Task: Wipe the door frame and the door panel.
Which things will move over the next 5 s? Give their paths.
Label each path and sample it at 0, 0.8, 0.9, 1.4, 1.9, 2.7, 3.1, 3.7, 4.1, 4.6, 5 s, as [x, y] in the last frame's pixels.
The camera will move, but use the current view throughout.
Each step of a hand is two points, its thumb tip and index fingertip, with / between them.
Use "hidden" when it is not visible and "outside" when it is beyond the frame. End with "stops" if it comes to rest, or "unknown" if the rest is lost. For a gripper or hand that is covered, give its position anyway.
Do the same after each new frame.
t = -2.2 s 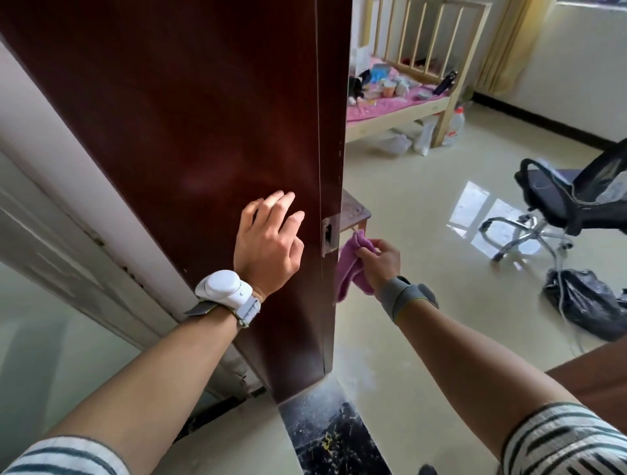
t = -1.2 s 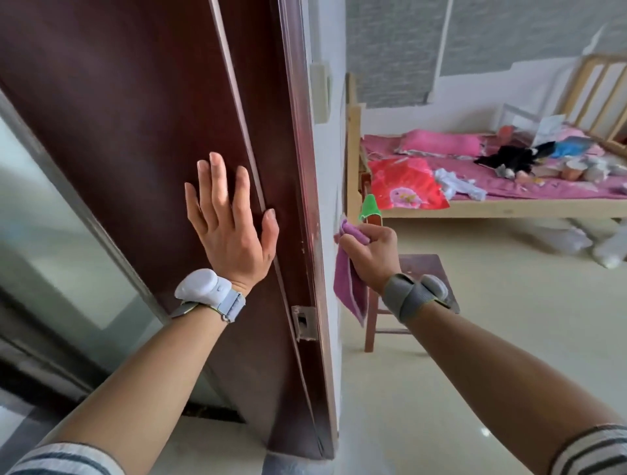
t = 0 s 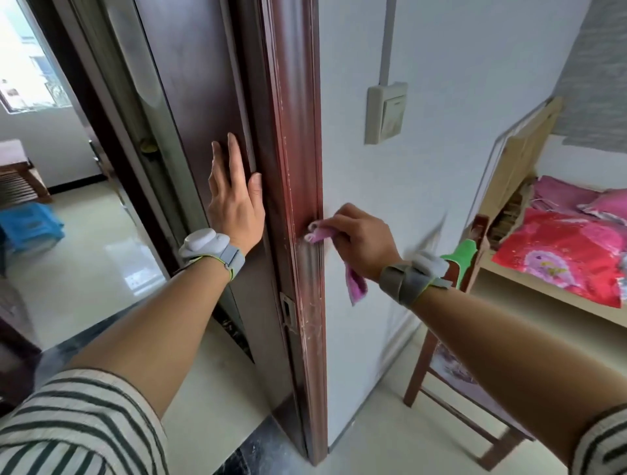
pink cleaning cloth: [341, 260] [311, 254] [328, 290] [310, 279] [306, 313] [342, 322] [342, 340] [321, 334] [314, 340] [333, 317] [323, 317]
left hand: [254, 169]/[227, 140] [253, 174]/[224, 137] [252, 174]/[223, 137] [252, 176]/[224, 139] [252, 175]/[223, 139] [253, 193]/[226, 170] stops
right hand: [328, 229]/[315, 223] [310, 229]/[297, 214] [319, 258]/[300, 253] [310, 254]/[293, 246] [309, 288]/[297, 288] [335, 296]/[328, 303] [335, 317]/[329, 323] [321, 313]/[314, 309] [309, 324]/[298, 326] [345, 318]/[336, 304] [317, 329]/[319, 324]

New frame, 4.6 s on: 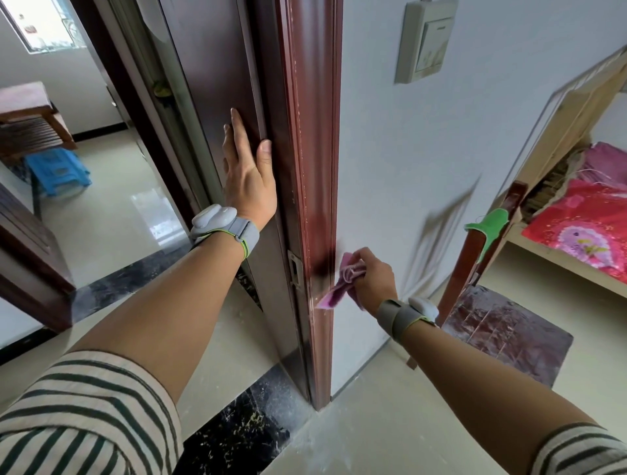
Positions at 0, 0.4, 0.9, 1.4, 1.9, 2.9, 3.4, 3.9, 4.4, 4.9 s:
pink cleaning cloth: [342, 280] [332, 279] [323, 302] [325, 317] [334, 315] [335, 299] [320, 317] [321, 312] [337, 331] [310, 340]
left hand: [260, 138]/[230, 112] [260, 139]/[232, 113] [261, 139]/[231, 113] [261, 138]/[231, 112] [263, 147]/[233, 124] [269, 178]/[242, 161] [270, 178]/[243, 160] [270, 181]/[241, 162] [270, 186]/[241, 165] [275, 206]/[248, 188]
right hand: [355, 282]/[347, 267] [325, 291]/[327, 286] [327, 297]/[317, 297] [323, 312]/[317, 315] [330, 305]/[325, 305] [336, 305]/[335, 297] [324, 318]/[316, 308] [330, 310]/[323, 300] [345, 326]/[342, 323] [320, 340]/[317, 334]

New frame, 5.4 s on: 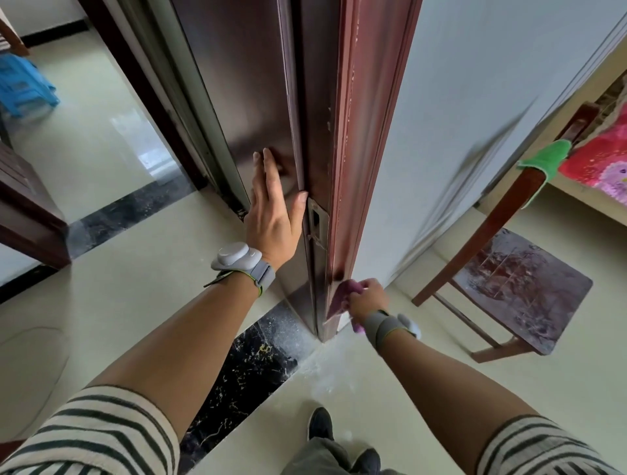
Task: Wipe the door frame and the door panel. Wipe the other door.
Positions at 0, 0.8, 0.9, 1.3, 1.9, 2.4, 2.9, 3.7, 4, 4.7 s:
pink cleaning cloth: [343, 297] [341, 262] [342, 252] [361, 229] [155, 358] outside hidden hidden hidden hidden
left hand: [302, 185]/[267, 156] [280, 198]/[265, 155] [269, 207]/[266, 166] [243, 255]/[246, 241] outside outside unknown
right hand: [353, 298]/[351, 293] [350, 234]/[351, 245] [350, 229]/[349, 238] [377, 214]/[364, 210] [136, 327]/[139, 343] outside unknown

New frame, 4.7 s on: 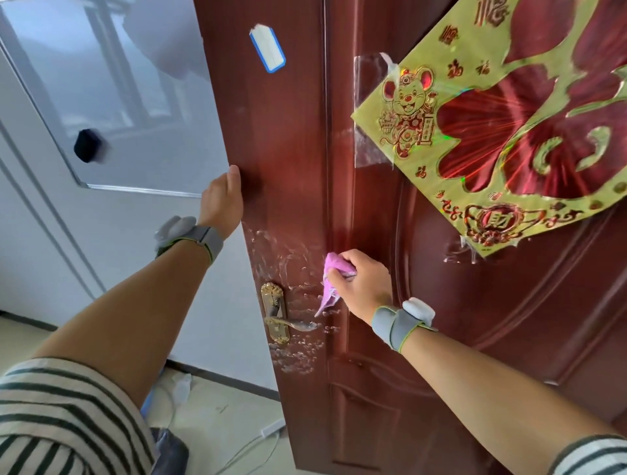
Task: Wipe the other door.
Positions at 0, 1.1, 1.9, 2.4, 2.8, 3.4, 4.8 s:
pink cleaning cloth: [333, 277] [294, 226] [290, 156] [273, 180] [278, 199] [272, 207] [338, 265]
red-brown wooden door with gold decoration: [431, 245] [409, 225] [383, 203] [355, 209] [349, 211] stops
left hand: [232, 167]/[233, 199] [269, 142]/[278, 117] [251, 123]/[275, 106] [252, 127]/[276, 109] [269, 134]/[279, 111] [278, 135]/[281, 109] [287, 136]/[285, 110]
right hand: [333, 268]/[340, 267] [301, 215]/[305, 219] [294, 161]/[297, 156] [272, 182]/[278, 178] [281, 204]/[283, 196] [274, 212]/[272, 212] [343, 263]/[343, 256]

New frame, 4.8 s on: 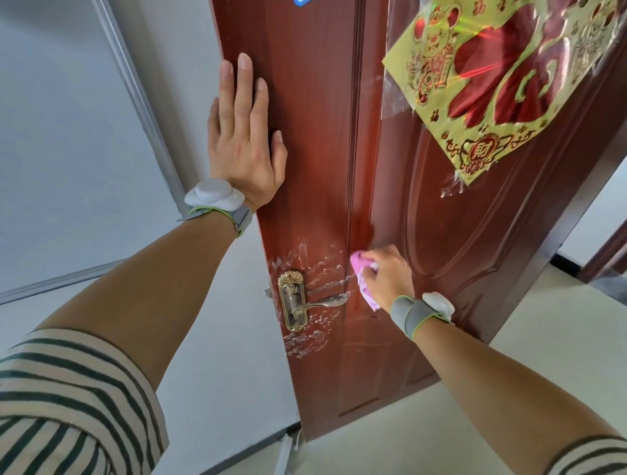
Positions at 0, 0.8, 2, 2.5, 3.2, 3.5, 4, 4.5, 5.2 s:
pink cleaning cloth: [363, 274] [335, 262] [294, 253] [271, 283] [257, 341] [284, 293] [326, 283] [328, 282] [302, 304]
right hand: [371, 270]/[362, 262] [345, 267]/[330, 266] [303, 263]/[300, 250] [283, 286]/[269, 278] [268, 338]/[261, 348] [291, 293]/[279, 294] [330, 288]/[325, 282] [338, 287]/[323, 283] [317, 316]/[302, 302]

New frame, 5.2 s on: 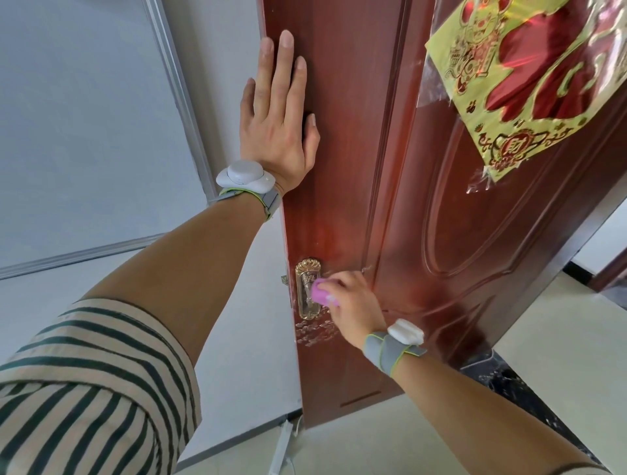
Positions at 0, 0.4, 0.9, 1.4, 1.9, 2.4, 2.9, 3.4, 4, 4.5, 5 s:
pink cleaning cloth: [323, 293] [341, 291] [333, 277] [353, 273] [373, 263] [368, 280] [365, 323] [349, 315] [336, 291] [324, 299] [334, 309]
left hand: [303, 108]/[292, 57] [304, 107]/[292, 55] [304, 109]/[292, 57] [304, 109]/[292, 57] [297, 111]/[302, 68] [292, 142]/[310, 89] [298, 142]/[309, 89] [304, 142]/[308, 90] stops
right hand: [338, 306]/[323, 291] [356, 299]/[339, 287] [344, 277]/[328, 273] [367, 268]/[352, 265] [380, 270]/[374, 259] [373, 282]/[369, 275] [371, 308]/[368, 309] [353, 307]/[349, 300] [346, 295]/[341, 283] [329, 292]/[327, 286] [336, 298]/[341, 306]

